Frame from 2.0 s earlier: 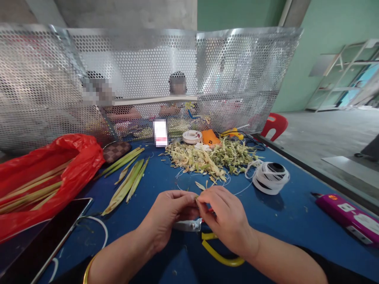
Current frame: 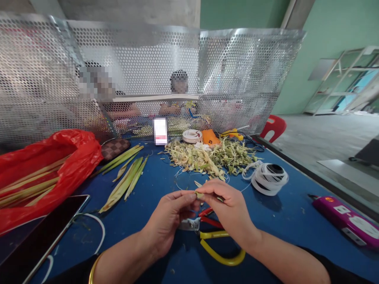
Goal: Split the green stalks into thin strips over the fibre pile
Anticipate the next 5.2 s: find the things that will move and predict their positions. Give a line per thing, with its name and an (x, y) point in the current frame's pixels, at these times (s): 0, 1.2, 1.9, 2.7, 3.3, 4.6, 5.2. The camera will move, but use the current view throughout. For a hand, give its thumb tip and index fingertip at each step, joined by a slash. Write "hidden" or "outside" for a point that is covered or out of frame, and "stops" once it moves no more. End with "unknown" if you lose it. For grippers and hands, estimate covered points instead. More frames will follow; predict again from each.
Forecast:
left hand: (198, 194)/(199, 199) (198, 192)/(198, 194) (196, 194)/(197, 196) (197, 193)/(198, 196) (201, 198)/(202, 198) (196, 198)/(199, 208) (194, 191)/(193, 193)
right hand: (201, 194)/(197, 196) (198, 197)/(200, 199) (201, 200)/(197, 200) (204, 197)/(203, 202) (203, 194)/(199, 197) (203, 194)/(203, 201) (209, 189)/(208, 196)

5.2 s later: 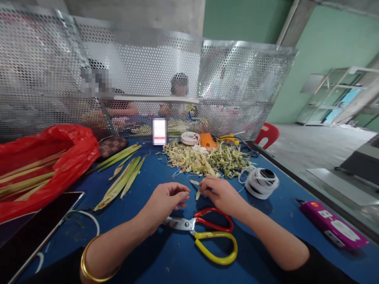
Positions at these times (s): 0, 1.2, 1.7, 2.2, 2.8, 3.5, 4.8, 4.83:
woven green leaf figure: (198, 193) (169, 182) (176, 184) (177, 184) (179, 189) (184, 197) (184, 202) (184, 202)
left hand: (191, 192)/(191, 194) (171, 177)/(175, 173) (168, 172)/(180, 179) (180, 192)/(181, 178) (179, 187)/(185, 188) (185, 199)/(188, 201) (184, 206)/(184, 218) (184, 206)/(184, 218)
right hand: (205, 191)/(204, 197) (186, 189)/(181, 194) (189, 185)/(187, 191) (190, 182)/(188, 187) (190, 182)/(188, 188) (186, 192)/(189, 195) (188, 197)/(185, 190) (187, 197)/(185, 191)

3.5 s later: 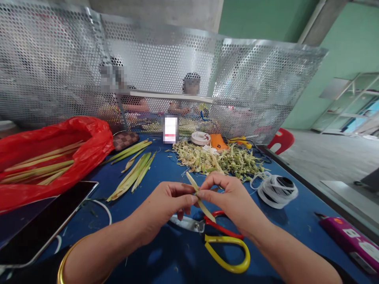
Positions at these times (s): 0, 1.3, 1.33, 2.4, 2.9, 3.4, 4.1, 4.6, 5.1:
woven green leaf figure: (198, 196) (198, 202) (198, 201) (193, 191) (193, 192) (192, 192) stops
left hand: (200, 199)/(202, 201) (199, 206)/(199, 219) (199, 206)/(199, 218) (196, 191)/(192, 192) (197, 191)/(193, 192) (194, 192)/(190, 195) (194, 190)/(192, 193) (191, 185)/(195, 187) (194, 189)/(195, 199)
right hand: (200, 191)/(203, 196) (202, 197)/(199, 189) (201, 197)/(199, 191) (195, 186)/(199, 194) (195, 187)/(200, 195) (195, 187)/(197, 194) (199, 189)/(194, 195) (200, 187)/(196, 192) (199, 187)/(197, 193)

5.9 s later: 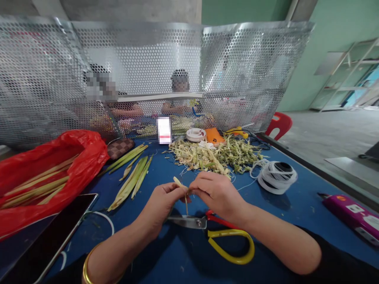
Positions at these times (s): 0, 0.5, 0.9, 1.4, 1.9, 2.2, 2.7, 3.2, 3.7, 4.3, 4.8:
woven green leaf figure: (185, 192) (184, 190) (182, 185) (186, 190) (216, 183) (204, 183) (184, 172) (173, 170) (172, 168) (173, 171) (166, 177)
scissors with red and yellow handles: (206, 224) (206, 224) (206, 224) (206, 224) (206, 224) (206, 224) (206, 224) (206, 226) (242, 230) (237, 201) (243, 209)
thin white thread: (245, 187) (245, 187) (245, 187) (228, 186) (235, 185) (226, 183) (228, 183) (203, 177) (196, 177) (202, 179) (187, 186)
left hand: (189, 188)/(190, 198) (190, 187)/(188, 199) (184, 182)/(185, 190) (191, 186)/(194, 193) (223, 184)/(225, 187) (209, 179)/(211, 186) (186, 171)/(186, 171) (175, 165)/(178, 167) (176, 166)/(177, 167) (178, 166)/(179, 170) (170, 171)/(172, 177)
right hand: (193, 188)/(190, 194) (192, 187)/(191, 191) (218, 174)/(215, 175) (230, 185)/(230, 188) (232, 179)/(230, 182) (235, 175)/(233, 170) (283, 180)/(266, 163) (231, 244)/(209, 218) (261, 265)/(243, 241) (240, 191)/(236, 206) (254, 220)/(242, 201)

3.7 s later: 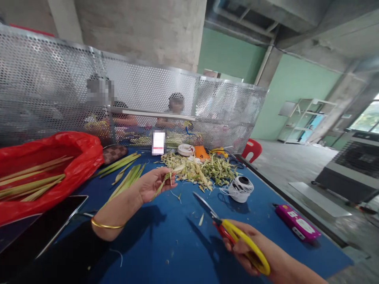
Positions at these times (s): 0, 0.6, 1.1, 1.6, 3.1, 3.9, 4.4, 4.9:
woven green leaf figure: (169, 174) (171, 176) (166, 180) (161, 186) (175, 197) (171, 188) (176, 199) (174, 187)
scissors with red and yellow handles: (218, 222) (216, 200) (221, 211) (222, 200) stops
thin white thread: (188, 181) (193, 182) (183, 185) (172, 189) (180, 188) (173, 192) (181, 190) (175, 191)
left hand: (172, 173)/(173, 173) (174, 172)/(176, 175) (169, 175)/(171, 180) (164, 184)/(165, 187) (178, 195)/(178, 198) (170, 188)/(170, 190) (177, 197)/(179, 201) (170, 187)/(172, 187)
right hand: (229, 247)/(219, 234) (219, 194)/(215, 207) (228, 222)/(221, 207) (167, 196)/(164, 194) (177, 189)/(179, 192) (174, 197)/(176, 203) (177, 188)/(181, 192) (174, 191)/(177, 197)

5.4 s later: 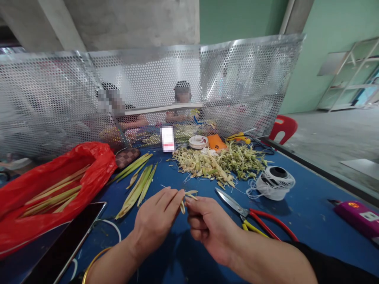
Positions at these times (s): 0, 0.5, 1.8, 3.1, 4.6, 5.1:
woven green leaf figure: (185, 197) (184, 204) (182, 198) (191, 222) (188, 250) (188, 252)
thin white thread: (185, 194) (186, 195) hidden (180, 203) (188, 237) hidden
left hand: (177, 203)/(183, 193) (180, 203)/(185, 204) (183, 197)/(185, 201) (186, 222)/(187, 227) (185, 234)/(180, 243) (193, 234)/(186, 245)
right hand: (184, 201)/(193, 206) (189, 202)/(192, 209) (186, 194)/(192, 198) (190, 202)/(191, 208) (200, 240)/(199, 248) (200, 241)/(200, 250)

